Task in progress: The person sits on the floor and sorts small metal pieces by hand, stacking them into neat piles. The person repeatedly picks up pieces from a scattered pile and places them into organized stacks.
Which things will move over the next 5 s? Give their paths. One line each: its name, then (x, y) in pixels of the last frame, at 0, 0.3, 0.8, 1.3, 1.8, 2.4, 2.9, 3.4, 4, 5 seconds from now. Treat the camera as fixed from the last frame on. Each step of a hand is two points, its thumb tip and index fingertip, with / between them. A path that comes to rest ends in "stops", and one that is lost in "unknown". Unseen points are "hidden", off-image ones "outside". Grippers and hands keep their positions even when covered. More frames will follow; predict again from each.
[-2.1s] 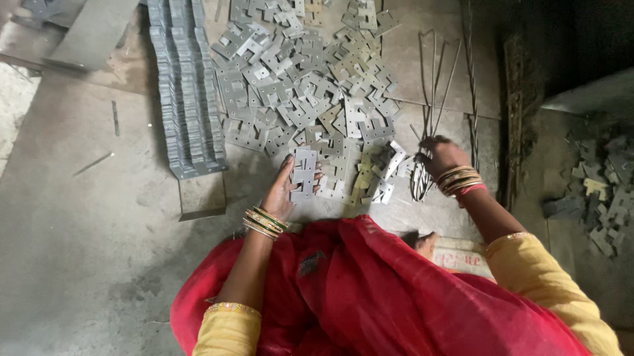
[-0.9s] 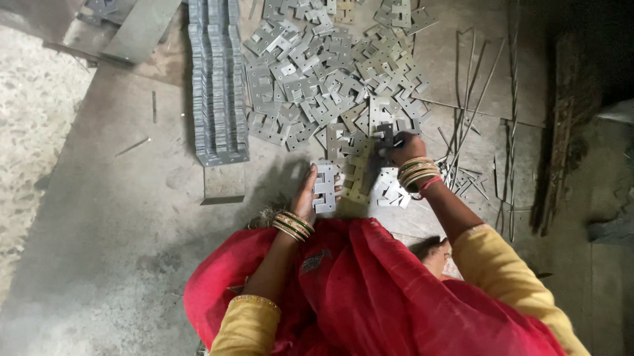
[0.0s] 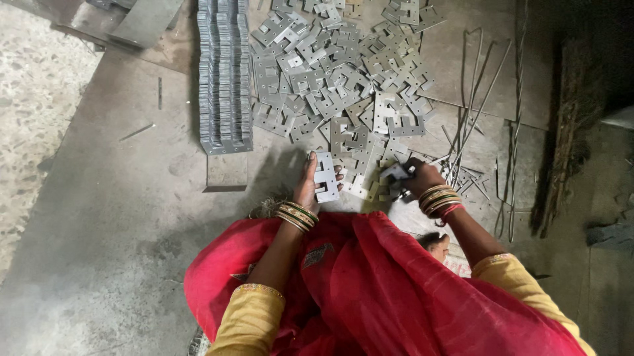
stack of notched metal hinge plates: (326, 177) (327, 179) (321, 176) (315, 172) stops
left hand: (313, 155)/(330, 159) (312, 158)/(335, 165) (303, 151)/(330, 159) (294, 151)/(323, 155) (293, 148)/(319, 154) (295, 147)/(324, 152) (286, 150)/(317, 142) (285, 147)/(320, 151) (321, 168)/(330, 163) (311, 157)/(324, 154)
right hand: (398, 180)/(406, 167) (383, 167)/(390, 155) (382, 166)/(383, 157) (358, 202)/(361, 194) (378, 164)/(371, 148) (384, 150)/(373, 136) (380, 135)/(394, 133) (371, 150)/(365, 135) (393, 134)/(406, 128) (377, 139)/(368, 110)

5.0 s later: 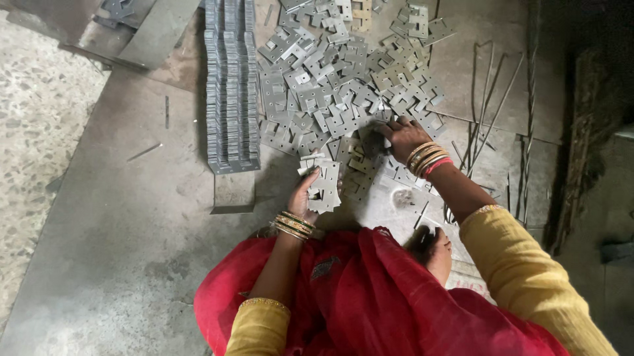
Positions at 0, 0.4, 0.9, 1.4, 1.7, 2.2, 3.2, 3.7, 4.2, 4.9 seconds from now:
stack of notched metal hinge plates: (321, 183) (320, 184) (316, 190) (316, 191) (313, 189) (316, 188) (312, 194) stops
left hand: (316, 172)/(330, 168) (314, 170)/(330, 169) (296, 166)/(325, 172) (300, 165)/(317, 168) (299, 167)/(319, 171) (305, 173)/(315, 162) (291, 164)/(322, 169) (286, 165)/(318, 169) (281, 167)/(308, 171) (300, 168)/(318, 170)
right hand: (383, 151)/(373, 122) (378, 154)/(370, 146) (387, 167)/(388, 168) (380, 179)/(369, 163) (345, 160)/(335, 153) (353, 165)/(351, 147) (359, 134)/(350, 110) (348, 155)/(348, 132) (351, 148)/(349, 142) (374, 144)/(381, 138)

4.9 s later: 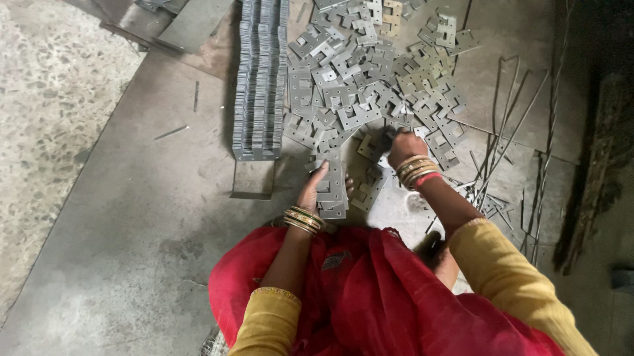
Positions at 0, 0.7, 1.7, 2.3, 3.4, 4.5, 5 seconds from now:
left hand: (325, 163)/(341, 167) (326, 173)/(341, 173) (318, 165)/(329, 163) (317, 166)/(332, 164) (326, 167)/(339, 163) (324, 161)/(338, 162) (341, 176)/(347, 173)
right hand: (397, 148)/(404, 142) (377, 189)/(362, 174) (376, 161)/(381, 149) (382, 154)/(380, 142) (368, 181)/(368, 170) (433, 163)/(443, 158) (402, 157)/(410, 154)

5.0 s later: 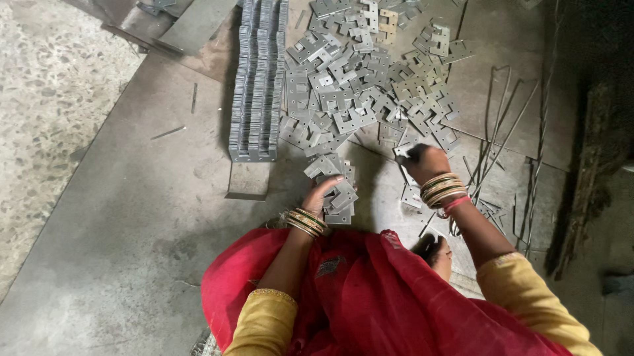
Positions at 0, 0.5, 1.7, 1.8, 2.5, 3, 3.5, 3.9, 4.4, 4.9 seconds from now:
stack of notched metal hinge plates: (335, 189) (333, 187) (335, 189) (332, 188) (356, 207) (357, 189) (361, 191) (360, 197) (377, 196) (350, 188)
left hand: (336, 178)/(343, 176) (331, 174)/(329, 165) (338, 179)/(343, 180) (340, 182)/(344, 181) (365, 214)/(354, 192) (328, 167)/(346, 160) (335, 169)/(346, 160) (335, 172)/(346, 162) (365, 208)/(372, 176) (359, 201)/(345, 196)
right hand: (396, 160)/(403, 157) (408, 160)/(409, 151) (399, 193)/(397, 172) (413, 197)/(408, 183) (377, 215)/(370, 185) (368, 215)/(374, 170) (367, 213)/(384, 168) (364, 216)/(386, 174) (380, 217)/(401, 177) (381, 217)/(405, 179)

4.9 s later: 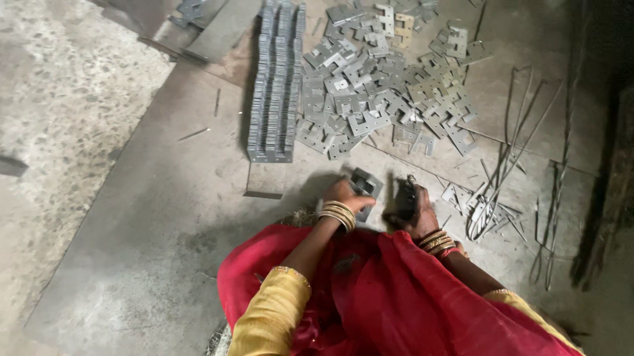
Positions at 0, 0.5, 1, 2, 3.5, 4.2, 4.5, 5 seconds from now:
stack of notched metal hinge plates: (364, 191) (270, 174) (266, 177) stops
two-pronged wire rake: (506, 158) (506, 158) (506, 158) (522, 164) (405, 162) (462, 167) (492, 167) (434, 179)
brass-tinted hinge plate: hidden hidden hidden hidden (341, 170) (369, 206) (372, 201) (372, 201)
left hand: (371, 203)/(357, 198) (269, 187)/(268, 152) (260, 173)/(270, 138) (341, 190)/(325, 164) (342, 183)/(312, 154) (369, 219)/(348, 181) (368, 211)/(346, 185) (365, 197)/(338, 170)
right hand: (393, 220)/(418, 183) (391, 219)/(409, 186) (391, 222)/(404, 189) (507, 195)/(525, 189) (427, 177)/(427, 165) (472, 194)/(477, 183) (489, 197)/(503, 188) (427, 232)/(439, 214)

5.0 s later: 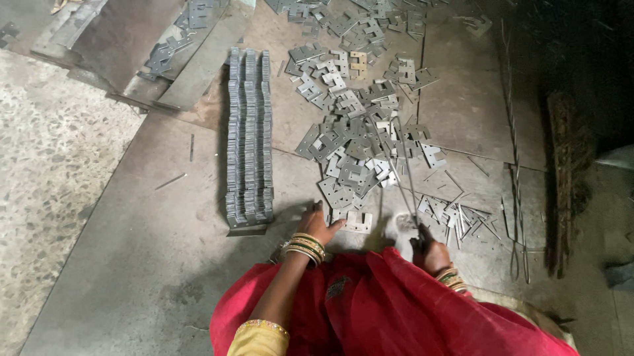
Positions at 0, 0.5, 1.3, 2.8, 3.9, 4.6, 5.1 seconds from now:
two-pronged wire rake: (407, 193) (453, 122) (452, 208) (493, 216) (479, 193) (474, 168) (474, 168)
brass-tinted hinge plate: (353, 222) (353, 222) (353, 222) (353, 222) (353, 222) (352, 217) (367, 219)
left hand: (347, 220)/(318, 197) (346, 224)/(321, 202) (349, 224)/(326, 201) (344, 226)/(322, 204) (343, 229)/(324, 206) (348, 230)/(353, 215) (364, 232)/(361, 212)
right hand: (411, 245)/(418, 225) (445, 153)/(456, 145) (460, 248)/(466, 237) (493, 270)/(511, 260) (485, 240)/(497, 227) (373, 172)/(372, 152) (396, 223)/(393, 202)

